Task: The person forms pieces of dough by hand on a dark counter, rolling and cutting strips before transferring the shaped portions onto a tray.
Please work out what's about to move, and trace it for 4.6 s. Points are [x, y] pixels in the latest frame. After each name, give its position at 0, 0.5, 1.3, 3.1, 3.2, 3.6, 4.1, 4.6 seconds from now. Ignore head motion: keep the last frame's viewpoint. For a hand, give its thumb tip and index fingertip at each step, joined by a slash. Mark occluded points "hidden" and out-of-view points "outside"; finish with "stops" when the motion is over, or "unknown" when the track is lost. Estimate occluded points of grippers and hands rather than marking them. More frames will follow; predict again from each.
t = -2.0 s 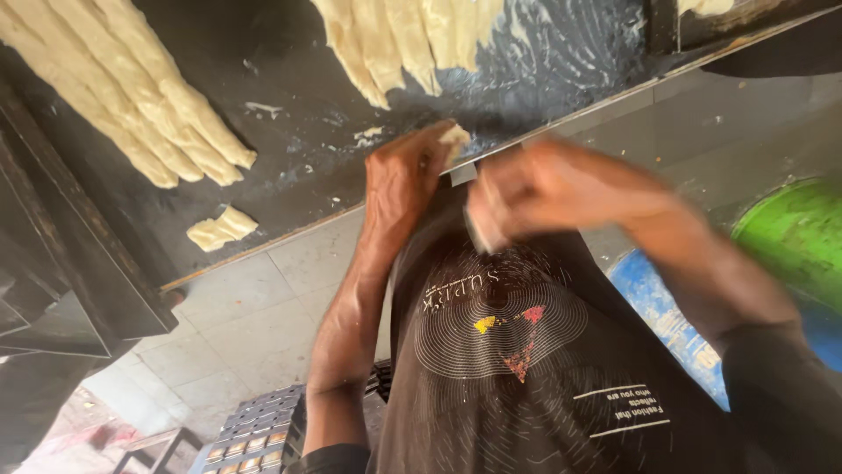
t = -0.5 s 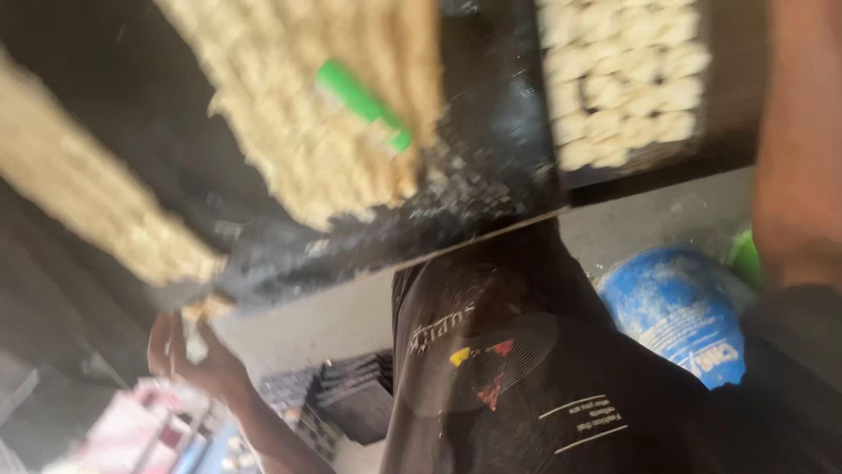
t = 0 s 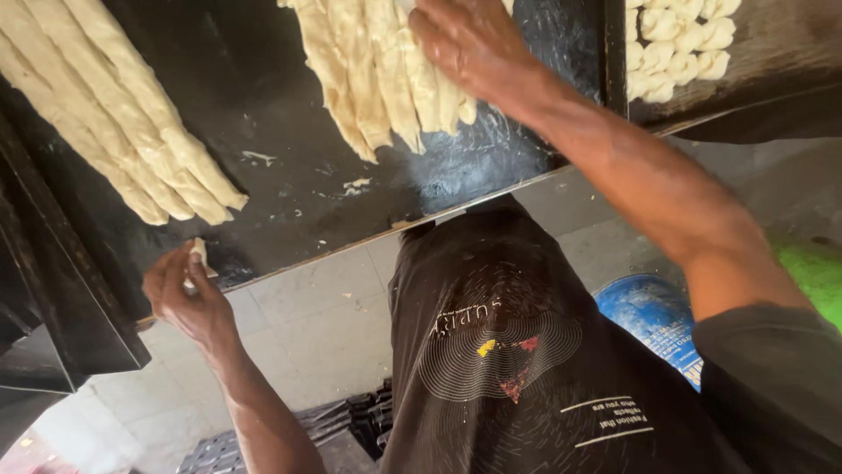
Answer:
small square dough piece: [199, 253] [325, 214] [421, 205] hidden hidden hidden hidden hidden
small square dough piece: [208, 260] [208, 260] [208, 260] [206, 258] [210, 249] [286, 138] [380, 153] [394, 189]
rounded dough lump: hidden hidden hidden hidden [317, 109] [303, 164] [323, 169] [323, 169]
left hand: [196, 256]/[188, 242] [321, 226]/[317, 205] [408, 237]/[416, 209] [222, 256]/[202, 259] [224, 248]/[207, 252] [293, 152]/[287, 125] [380, 157]/[369, 139] [410, 192]/[419, 169]

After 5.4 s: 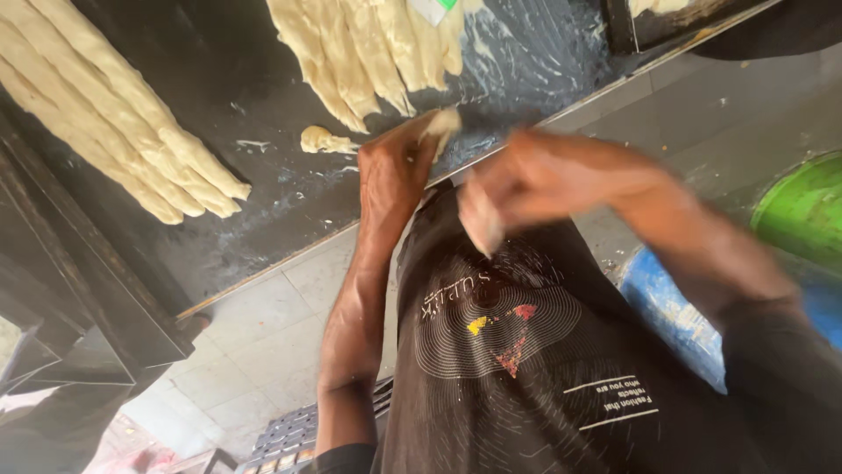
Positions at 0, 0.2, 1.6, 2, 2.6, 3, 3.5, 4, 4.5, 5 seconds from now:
long dough strip: [151, 112] [151, 112] [151, 112] [151, 112] [214, 118] [380, 153] [397, 150] [470, 113] [582, 61] [611, 23]
small square dough piece: [443, 125] [459, 103] hidden hidden hidden hidden hidden hidden hidden hidden
left hand: [436, 132]/[435, 105] [460, 120]/[455, 88] [277, 210]/[276, 194] [247, 256]/[244, 242] [291, 152]/[162, 87] [322, 221]/[276, 169] [500, 122]/[495, 61] [416, 148]/[397, 125] [428, 147]/[425, 115] [422, 168]/[398, 125]
right hand: [497, 237]/[488, 227] [495, 180]/[482, 159] outside unknown

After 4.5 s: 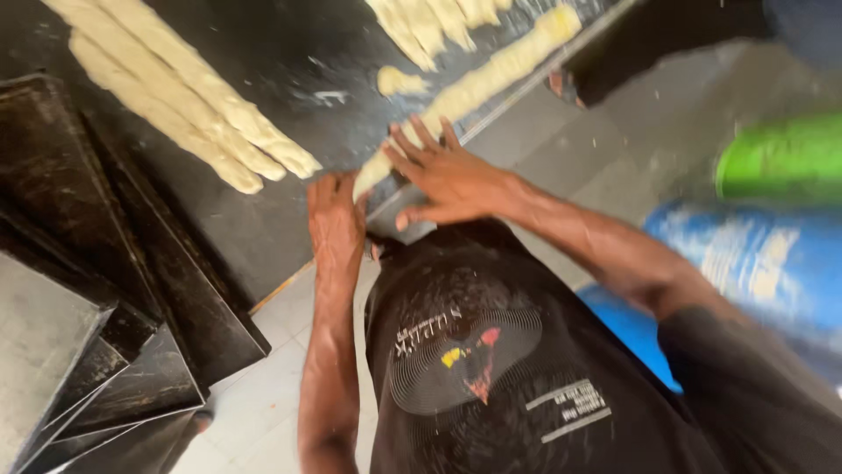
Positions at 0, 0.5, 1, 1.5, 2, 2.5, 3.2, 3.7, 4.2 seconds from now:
green-handled dough scraper: outside outside [245, 69] [288, 151] [365, 91] [420, 62] [470, 35] outside [358, 25]
long dough strip: [463, 95] [473, 56] [411, 132] stops
small dough piece: hidden hidden hidden hidden [334, 183] [357, 221] [364, 216] [337, 227] [347, 196]
left hand: [367, 191]/[356, 163] [363, 211]/[331, 176] [356, 221]/[316, 179] [361, 197]/[321, 172] [332, 201]/[317, 172] [368, 228]/[356, 205] [372, 218]/[367, 196] [346, 236]/[336, 209] [338, 195]/[340, 175]
right hand: [399, 231]/[383, 140] [385, 142]/[359, 97] unknown

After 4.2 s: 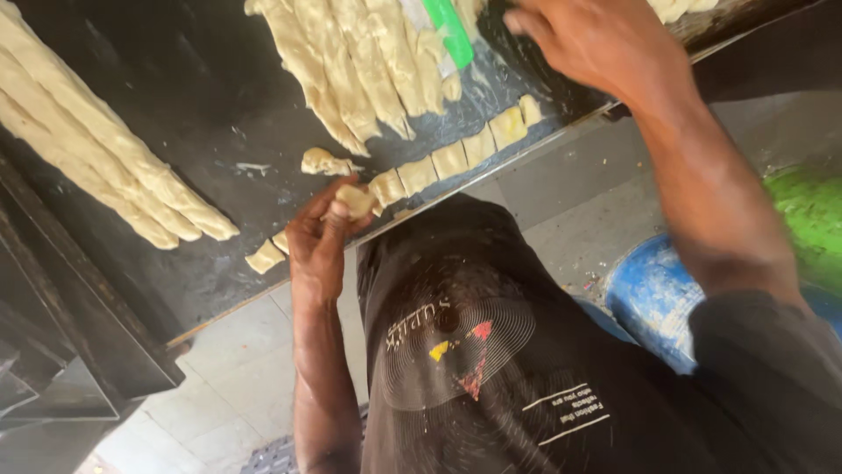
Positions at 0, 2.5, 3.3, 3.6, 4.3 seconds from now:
small square dough piece: [508, 126] [447, 129] [468, 89] [468, 167] [473, 147]
left hand: [343, 200]/[349, 177] [424, 179]/[433, 157] [478, 80]/[477, 60] [466, 155]/[465, 102] [462, 161]/[463, 122]
right hand: [527, 34]/[538, 19] [459, 176]/[468, 160] [525, 146]/[514, 134] [475, 139]/[475, 115] [471, 153]/[467, 136]

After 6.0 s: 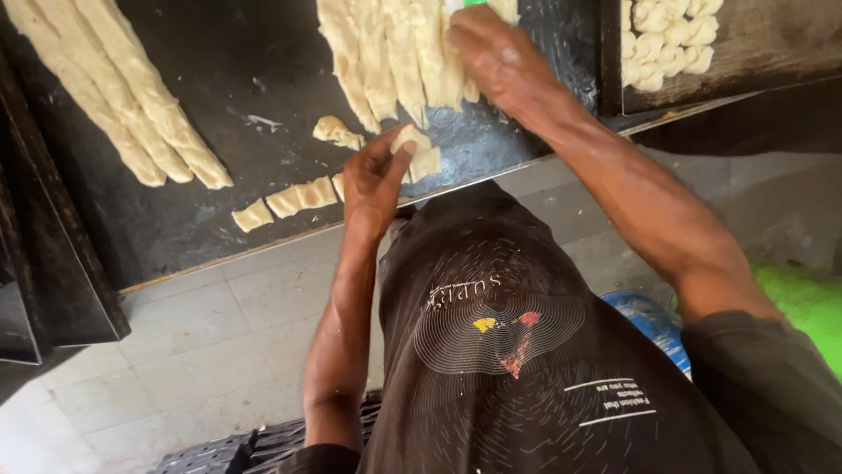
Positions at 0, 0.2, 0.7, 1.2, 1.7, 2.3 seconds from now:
small dough piece: [410, 141] [433, 155] [454, 172] [470, 156] [513, 148] hidden
left hand: [411, 154]/[407, 135] [424, 159]/[421, 126] [440, 177]/[455, 154] [467, 162]/[471, 143] [495, 160]/[520, 140] [350, 174]/[349, 153]
right hand: [458, 61]/[447, 40] [449, 146]/[439, 119] [458, 188]/[451, 171] [527, 227]/[512, 208] [521, 175]/[524, 149] unknown

